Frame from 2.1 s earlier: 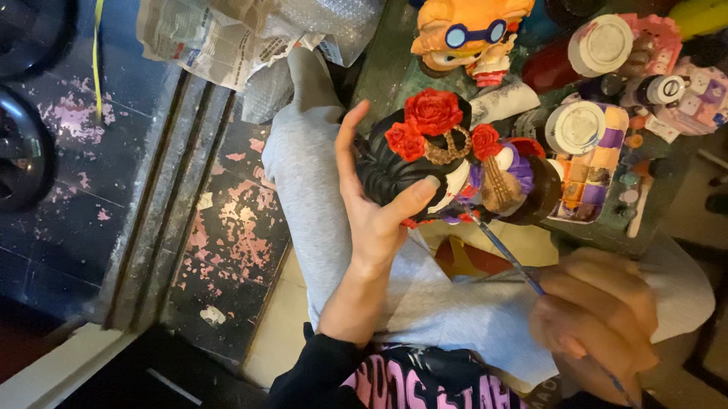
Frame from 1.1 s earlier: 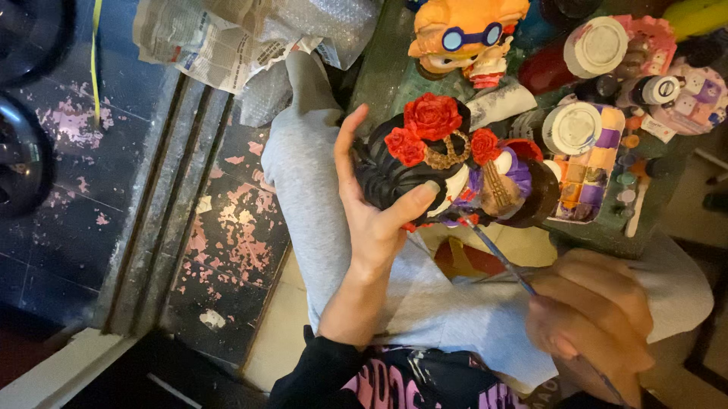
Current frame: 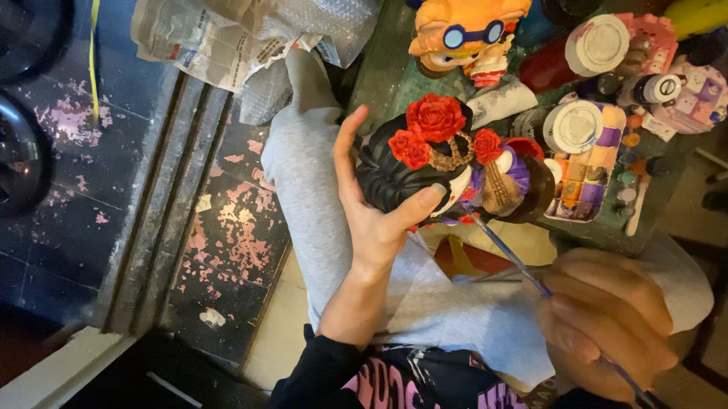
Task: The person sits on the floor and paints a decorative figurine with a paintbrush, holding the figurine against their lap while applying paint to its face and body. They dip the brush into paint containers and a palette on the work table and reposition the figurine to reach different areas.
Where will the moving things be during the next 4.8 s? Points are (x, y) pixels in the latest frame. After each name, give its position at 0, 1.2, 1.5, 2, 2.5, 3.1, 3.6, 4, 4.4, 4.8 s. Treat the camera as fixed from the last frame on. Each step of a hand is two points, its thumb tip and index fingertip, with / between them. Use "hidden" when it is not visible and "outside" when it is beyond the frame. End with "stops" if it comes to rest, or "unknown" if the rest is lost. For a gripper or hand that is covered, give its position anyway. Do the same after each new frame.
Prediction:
black-haired figurine with red roses: (453, 170) (456, 171) (455, 171) (457, 172) (461, 176) (468, 182) (470, 182) (470, 182) (483, 209) (487, 240)
thin blue paintbrush: (544, 291) (539, 291) (540, 294) (539, 296) (572, 297) (552, 283) (551, 283) (550, 284) (650, 293) (653, 304)
left hand: (436, 192)/(364, 108) (443, 192)/(368, 107) (443, 191)/(370, 107) (444, 193)/(369, 106) (444, 192)/(384, 101) (451, 190)/(399, 96) (456, 192)/(400, 95) (455, 192)/(400, 95) (475, 186)/(460, 90) (499, 194)/(509, 132)
right hand: (570, 294)/(566, 288) (546, 290)/(552, 293) (555, 303)/(558, 302) (555, 290)/(552, 295) (591, 304)/(588, 298) (585, 283)/(567, 286) (582, 284)/(565, 290) (584, 291)/(568, 292) outside/(677, 296) outside/(683, 290)

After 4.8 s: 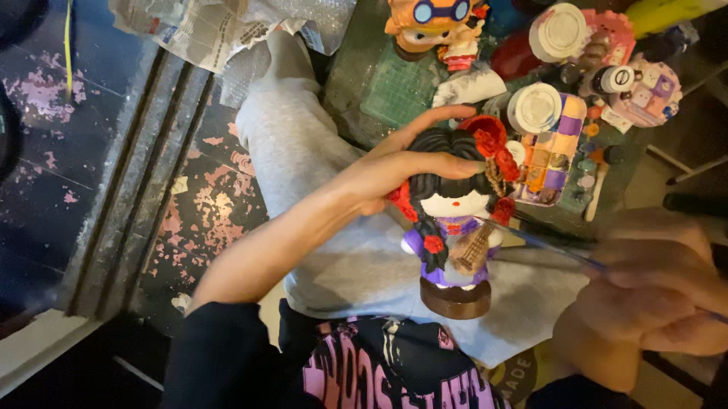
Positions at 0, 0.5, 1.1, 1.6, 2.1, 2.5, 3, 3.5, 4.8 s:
black-haired figurine with red roses: (453, 216) (453, 227) (453, 226) (452, 228) (438, 251) (433, 260) stops
thin blue paintbrush: (594, 266) (579, 245) (577, 242) (579, 248) (589, 251) (575, 262) (575, 259) (575, 259) (577, 265)
left hand: (463, 169)/(477, 114) (473, 178)/(482, 133) (475, 182)/(482, 129) (473, 184)/(482, 135) (485, 200)/(491, 161) (481, 217)/(486, 174) stops
right hand: (672, 297)/(622, 255) (629, 273)/(598, 253) (615, 255)/(586, 234) (619, 271)/(592, 237) (660, 250)/(616, 252) (630, 262)/(597, 260) (629, 253)/(592, 253) (618, 252)/(586, 250) (626, 266)/(590, 261)

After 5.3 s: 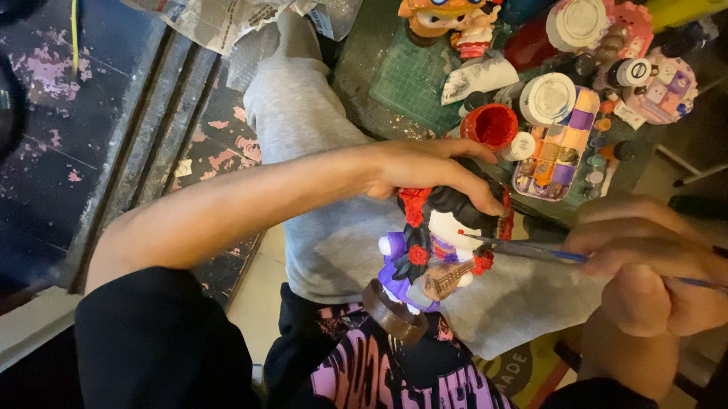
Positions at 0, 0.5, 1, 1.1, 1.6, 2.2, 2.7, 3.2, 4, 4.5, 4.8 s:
black-haired figurine with red roses: (437, 250) (436, 250) (436, 250) (436, 250) (435, 250) (437, 249) (437, 248) (447, 224) stops
thin blue paintbrush: (585, 259) (583, 258) (582, 261) (582, 260) (582, 261) (580, 258) (580, 255) (596, 297) (529, 324) stops
left hand: (488, 213)/(497, 166) (487, 213)/(494, 167) (487, 213)/(494, 168) (487, 212)/(493, 166) (488, 213)/(495, 165) (487, 214)/(494, 165) (488, 215)/(498, 166) (466, 203)/(480, 106) (467, 214)/(475, 99) (463, 216)/(470, 99) (459, 217)/(470, 100)
right hand: (633, 260)/(599, 256) (623, 254)/(594, 256) (626, 260)/(595, 257) (625, 260)/(594, 255) (622, 251)/(588, 251) (620, 255)/(590, 251) (620, 248)/(590, 249) (709, 347)/(659, 310) (542, 357)/(543, 329) (549, 355)/(544, 333) (551, 368)/(550, 342)

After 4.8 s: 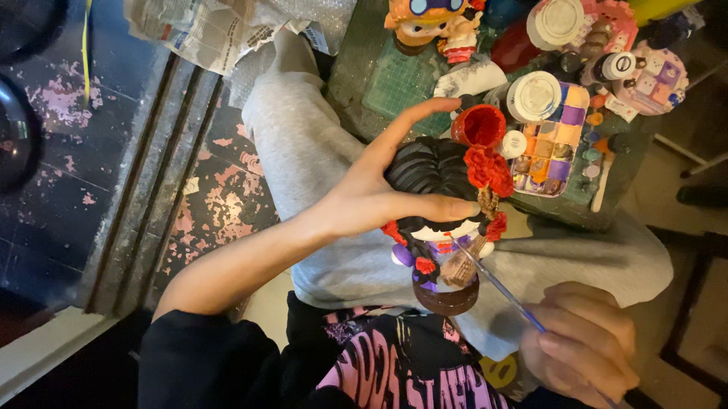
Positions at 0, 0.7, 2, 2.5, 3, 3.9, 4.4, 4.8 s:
black-haired figurine with red roses: (444, 220) (347, 112) (405, 73) stops
thin blue paintbrush: (531, 318) (616, 77) outside outside outside outside outside outside
left hand: (454, 215)/(457, 102) (383, 142)/(318, 49) (373, 91)/(348, 34) outside outside outside outside outside
right hand: (555, 361)/(553, 335) (639, 106)/(626, 98) outside outside outside outside outside outside

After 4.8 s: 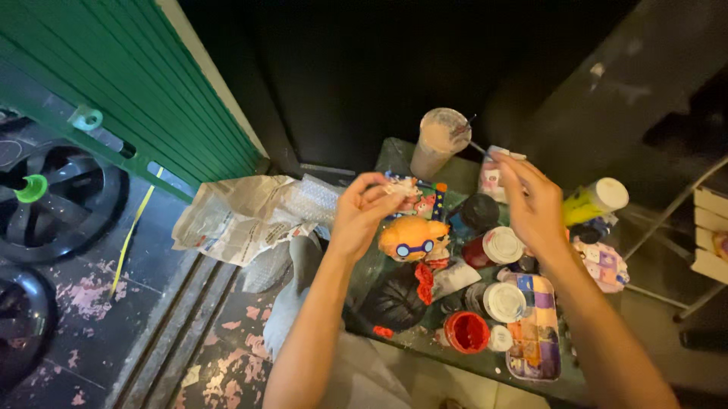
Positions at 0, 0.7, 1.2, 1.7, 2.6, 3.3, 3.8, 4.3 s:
thin blue paintbrush: (487, 153) (473, 243) (452, 242) (464, 252) (480, 269) (523, 338) (538, 397) (537, 348)
crumpled paint-stained tissue: (400, 187) (416, 220) (424, 228) (415, 228) (408, 232) (437, 296) (449, 365) (424, 379)
left hand: (400, 193)/(394, 173) (415, 237)/(420, 207) (425, 241)/(431, 218) (421, 238)/(426, 221) (416, 244)/(414, 222) (450, 311)/(450, 276) (465, 376)/(460, 340) (433, 390)/(438, 374)
right hand: (500, 168)/(491, 154) (511, 258)/(489, 247) (476, 256)/(467, 254) (477, 263)/(476, 249) (502, 284)/(500, 277) (550, 353)/(556, 342) (561, 402)/(572, 398) (576, 368)/(554, 368)

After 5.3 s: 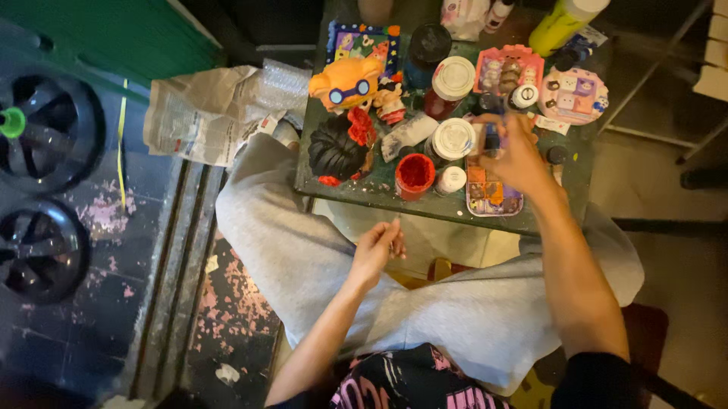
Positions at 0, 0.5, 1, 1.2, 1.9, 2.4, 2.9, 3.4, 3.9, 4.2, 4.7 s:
thin blue paintbrush: (504, 123) (588, 151) (550, 164) (548, 155) (489, 183) (479, 187) (493, 183) (474, 176) (456, 201) hidden hidden
red paint jar: (414, 176) (414, 176) (413, 176) (414, 176) (425, 219) (432, 225) (435, 231) (423, 230) (408, 229) (400, 232) (409, 236)
white jar lid: (454, 137) (521, 155) (489, 174) (484, 175) (455, 209) (459, 219) (464, 223) (450, 223) (431, 225) (425, 227) (431, 230)
left hand: (401, 212)/(407, 230) (420, 207)/(381, 176) (438, 186)/(391, 158) (436, 184)/(392, 155) (431, 237)/(419, 191) (427, 243)/(425, 196) (433, 246)/(433, 201) (422, 247)/(423, 198) (406, 242)/(408, 199) (402, 248)/(404, 204) (404, 256)/(408, 210)
right hand: (462, 154)/(487, 105) (511, 155)/(564, 151) (485, 186)/(527, 175) (482, 184)/(519, 179) (460, 230)/(479, 200) (457, 229)/(476, 175) (463, 234)/(476, 196) (446, 227)/(469, 199) (426, 238)/(445, 204) (421, 252)/(441, 207) (431, 261)/(438, 205)

